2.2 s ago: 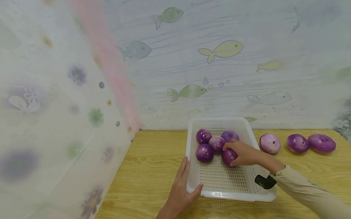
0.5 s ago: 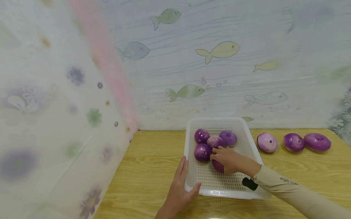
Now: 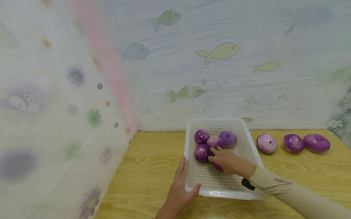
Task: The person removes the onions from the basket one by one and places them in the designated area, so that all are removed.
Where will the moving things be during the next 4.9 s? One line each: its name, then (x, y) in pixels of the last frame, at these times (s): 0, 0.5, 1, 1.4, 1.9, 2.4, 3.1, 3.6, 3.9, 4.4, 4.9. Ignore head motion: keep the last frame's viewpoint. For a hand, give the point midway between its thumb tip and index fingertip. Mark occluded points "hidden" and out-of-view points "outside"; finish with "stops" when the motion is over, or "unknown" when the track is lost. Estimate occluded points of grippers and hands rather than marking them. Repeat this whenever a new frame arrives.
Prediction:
dark magenta onion: (219, 164) (221, 157) (230, 147) (237, 144) (251, 143) (264, 146) (273, 152) (276, 160) (274, 160) stops
right hand: (215, 163) (217, 160) (223, 151) (230, 146) (246, 143) (259, 146) (270, 151) (270, 158) (267, 159) (265, 154) (250, 139)

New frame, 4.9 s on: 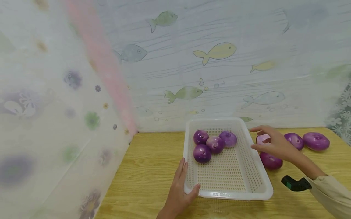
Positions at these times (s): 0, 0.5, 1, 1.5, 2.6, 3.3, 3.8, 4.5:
purple onion with cream underside: (202, 154) (202, 154) (202, 154) (202, 154) (201, 157) (209, 141) (226, 136) (252, 136)
right hand: (249, 139) (229, 136) (215, 142) (204, 151) (196, 156) (207, 139) (225, 134) (253, 133)

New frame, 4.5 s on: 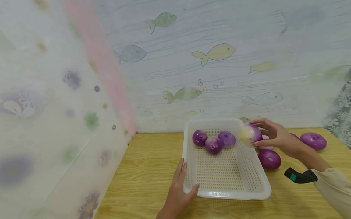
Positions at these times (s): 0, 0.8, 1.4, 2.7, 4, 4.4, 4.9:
purple onion with cream underside: (251, 136) (277, 139) (291, 145) (302, 159) stops
right hand: (251, 133) (277, 135) (289, 141) (297, 155) (290, 150) (276, 140) (254, 133)

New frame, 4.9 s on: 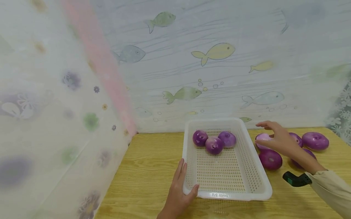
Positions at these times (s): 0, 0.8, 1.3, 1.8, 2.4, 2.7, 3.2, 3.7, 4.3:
lavender onion: (227, 139) (227, 139) (227, 139) (225, 140) (219, 142) (221, 136) (233, 130) (258, 130) (287, 131)
right hand: (254, 133) (229, 133) (223, 137) (221, 140) (215, 141) (217, 135) (228, 129) (253, 129) (282, 129)

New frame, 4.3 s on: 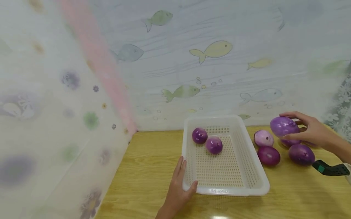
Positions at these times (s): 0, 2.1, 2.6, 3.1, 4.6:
lavender onion: (284, 128) hidden (327, 156) stops

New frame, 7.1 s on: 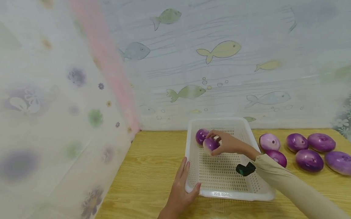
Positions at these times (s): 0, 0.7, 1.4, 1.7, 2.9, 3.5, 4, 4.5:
small purple and cream onion: (211, 146) (221, 142) (242, 144) (251, 146) (282, 165) (287, 177) (284, 181) (285, 181)
right hand: (207, 147) (218, 142) (240, 142) (249, 145) (281, 162) (285, 173) (280, 179) (278, 179)

